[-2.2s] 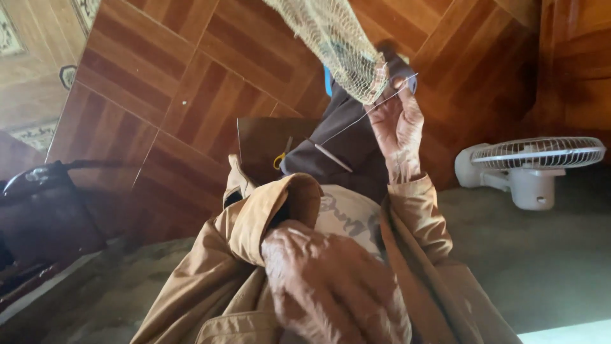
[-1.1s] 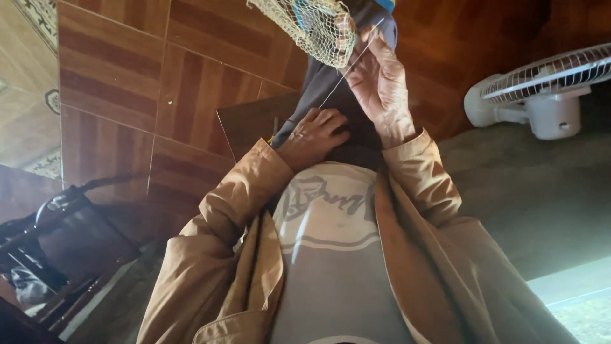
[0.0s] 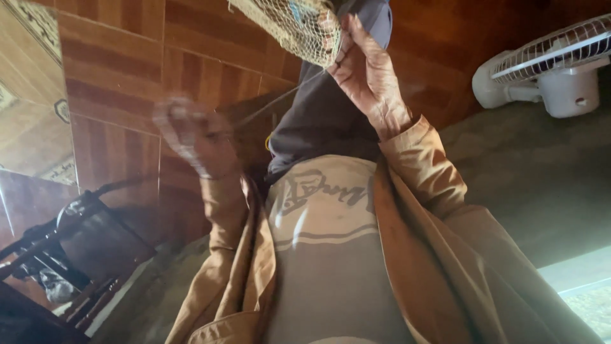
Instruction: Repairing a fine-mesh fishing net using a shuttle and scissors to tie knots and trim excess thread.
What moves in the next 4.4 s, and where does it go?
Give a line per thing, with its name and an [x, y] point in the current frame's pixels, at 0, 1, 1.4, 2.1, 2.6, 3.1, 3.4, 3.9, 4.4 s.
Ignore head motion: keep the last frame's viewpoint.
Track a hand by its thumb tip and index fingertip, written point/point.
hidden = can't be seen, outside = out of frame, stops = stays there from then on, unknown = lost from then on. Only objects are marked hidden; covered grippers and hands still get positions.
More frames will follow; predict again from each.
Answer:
beige fine-mesh fishing net: [301, 27] [293, 49] [289, 53] [293, 55] [298, 51] [298, 54] [290, 54] stops
slim netting shuttle with white thread: hidden [299, 114] [300, 119] [301, 115] [297, 103] [248, 102] [234, 123] [237, 115] [242, 104]
left hand: [191, 107]/[182, 105] [289, 75]/[289, 75] [290, 75]/[288, 82] [289, 80]/[292, 74] [267, 70]/[298, 62] [240, 92]/[252, 84] [265, 102]/[259, 92] [293, 93]/[290, 81] [259, 95]/[248, 97]
right hand: [353, 25]/[345, 20] [331, 55]/[320, 39] [325, 66]/[318, 53] [325, 60]/[327, 63] [329, 62]/[329, 61] [326, 65]/[327, 61] [324, 68]/[329, 59] [320, 72]/[325, 65] [319, 68]/[325, 66]

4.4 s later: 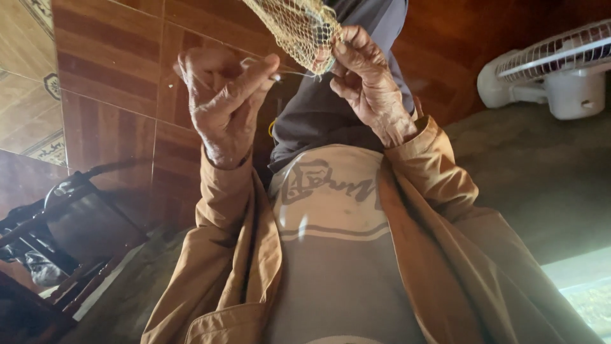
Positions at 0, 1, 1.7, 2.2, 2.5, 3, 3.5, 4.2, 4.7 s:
beige fine-mesh fishing net: [304, 32] [303, 11] [308, 16] [304, 20] [306, 22] [305, 19] [303, 18] [293, 6] [303, 35]
slim netting shuttle with white thread: [262, 71] [330, 90] [298, 86] [295, 64] [292, 64] [293, 64] [315, 64] [335, 63] hidden
left hand: [275, 67]/[265, 68] [325, 121]/[319, 111] [291, 99]/[297, 91] [282, 74]/[289, 60] [279, 73]/[289, 54] [264, 73]/[289, 52] [304, 66]/[303, 49] [334, 58]/[334, 52] [397, 117]/[406, 115]
right hand: [335, 47]/[341, 45] [347, 46]/[350, 39] [344, 43]/[348, 41] [340, 41]/[348, 37] [339, 38]/[344, 36] [341, 40]/[346, 37] [341, 43]/[343, 41] [340, 66]/[341, 48] [390, 77]/[350, 58]

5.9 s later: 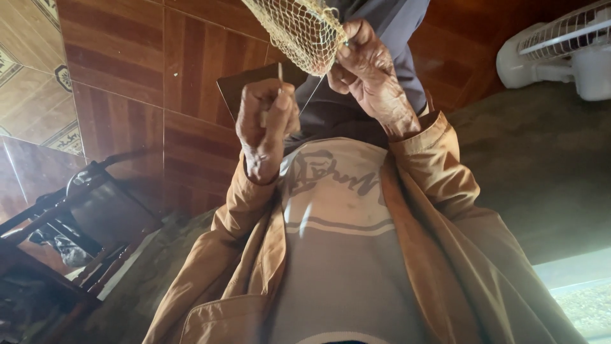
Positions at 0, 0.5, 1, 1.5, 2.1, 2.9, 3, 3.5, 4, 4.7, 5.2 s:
slim netting shuttle with white thread: [281, 81] [317, 107] [346, 127] [314, 108] [310, 110] [311, 113] [311, 115] [307, 117] [288, 97] [295, 93] [291, 88]
left hand: [284, 97]/[290, 96] [330, 107]/[328, 98] [350, 122]/[361, 111] [339, 99]/[338, 88] [336, 98]/[337, 89] [339, 102]/[341, 93] [340, 103]/[342, 95] [335, 102]/[339, 95] [316, 72]/[316, 57] [322, 73]/[316, 56] [317, 69]/[316, 54]

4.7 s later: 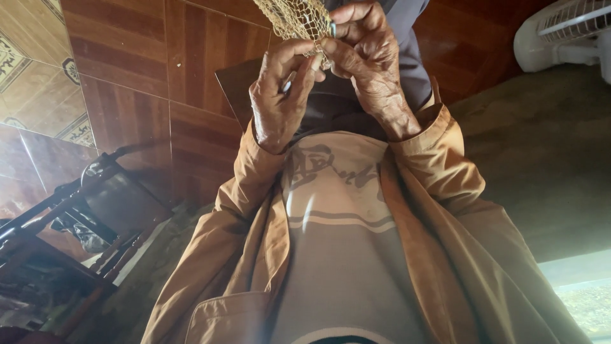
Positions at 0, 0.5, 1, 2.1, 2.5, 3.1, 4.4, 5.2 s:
beige fine-mesh fishing net: [301, 22] [301, 24] [303, 26] [305, 25] [304, 26] [302, 29] [305, 33] [303, 38]
slim netting shuttle with white thread: [287, 85] [283, 81] [286, 82] [286, 85] [287, 85] [279, 85] [270, 84] [271, 85]
left hand: [315, 64]/[309, 45] [310, 60]/[308, 43] [316, 62]/[311, 49] [314, 62]/[311, 49] [317, 64]/[312, 48] [310, 62]/[312, 57] [309, 73]/[306, 71] [307, 73]/[305, 75]
right hand: [323, 44]/[335, 21] [325, 48]/[337, 23] [325, 42]/[338, 22] [325, 41]/[339, 20] [324, 42]/[338, 21] [326, 40]/[336, 28] [326, 52]/[342, 35] [328, 56]/[336, 44]

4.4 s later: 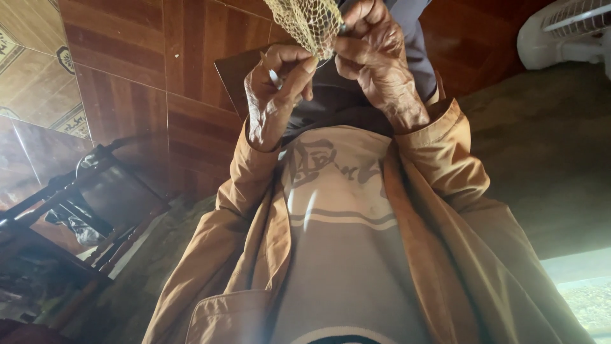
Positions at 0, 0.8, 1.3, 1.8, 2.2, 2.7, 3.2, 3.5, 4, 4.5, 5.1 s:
slim netting shuttle with white thread: [273, 75] [274, 76] [277, 86] [279, 83] [284, 82] [287, 74] [285, 70] stops
left hand: [314, 64]/[310, 62] [312, 64]/[310, 66] [315, 72]/[308, 76] [316, 69]/[311, 72] [318, 67]/[315, 67] [314, 63]/[318, 69] stops
right hand: [331, 43]/[349, 25] [333, 47]/[342, 34] [331, 52]/[345, 33] [327, 57]/[343, 31] [328, 56]/[342, 33] [330, 54]/[340, 34] [327, 53]/[340, 31] [328, 53]/[341, 36] [327, 49]/[340, 38] [326, 52]/[340, 36] [329, 44]/[332, 48]

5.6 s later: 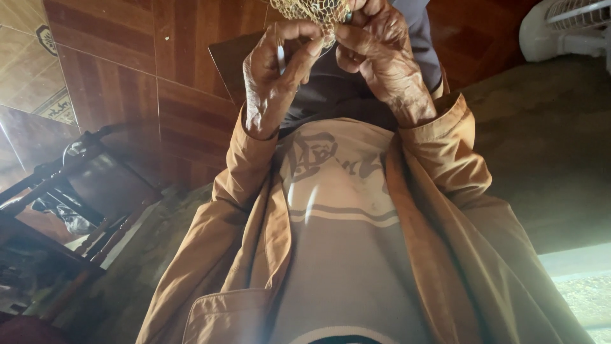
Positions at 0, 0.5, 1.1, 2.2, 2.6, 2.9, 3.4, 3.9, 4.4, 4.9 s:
beige fine-mesh fishing net: [313, 11] [314, 12] [314, 14] [313, 14] [314, 15] [318, 16] [319, 20] [320, 20] [319, 24] [317, 26]
slim netting shuttle with white thread: [281, 55] [281, 49] [282, 47] [282, 42] [281, 41] [283, 40] [278, 52] [281, 80] [309, 53] [296, 53]
left hand: [319, 46]/[319, 38] [321, 44]/[317, 34] [321, 40]/[318, 36] [319, 35]/[312, 35] [320, 32]/[312, 31] [322, 33]/[314, 32] [307, 47]/[311, 41] [274, 68]/[286, 83] [302, 62]/[310, 65] [301, 50]/[307, 49]
right hand: [335, 29]/[349, 19] [337, 30]/[357, 19] [336, 31]/[364, 22] [336, 34]/[340, 25] [341, 29]/[370, 21] [335, 26]/[340, 8] [335, 26]/[358, 21] [334, 24]/[354, 25] [336, 27]/[360, 21] [334, 31]/[366, 32]

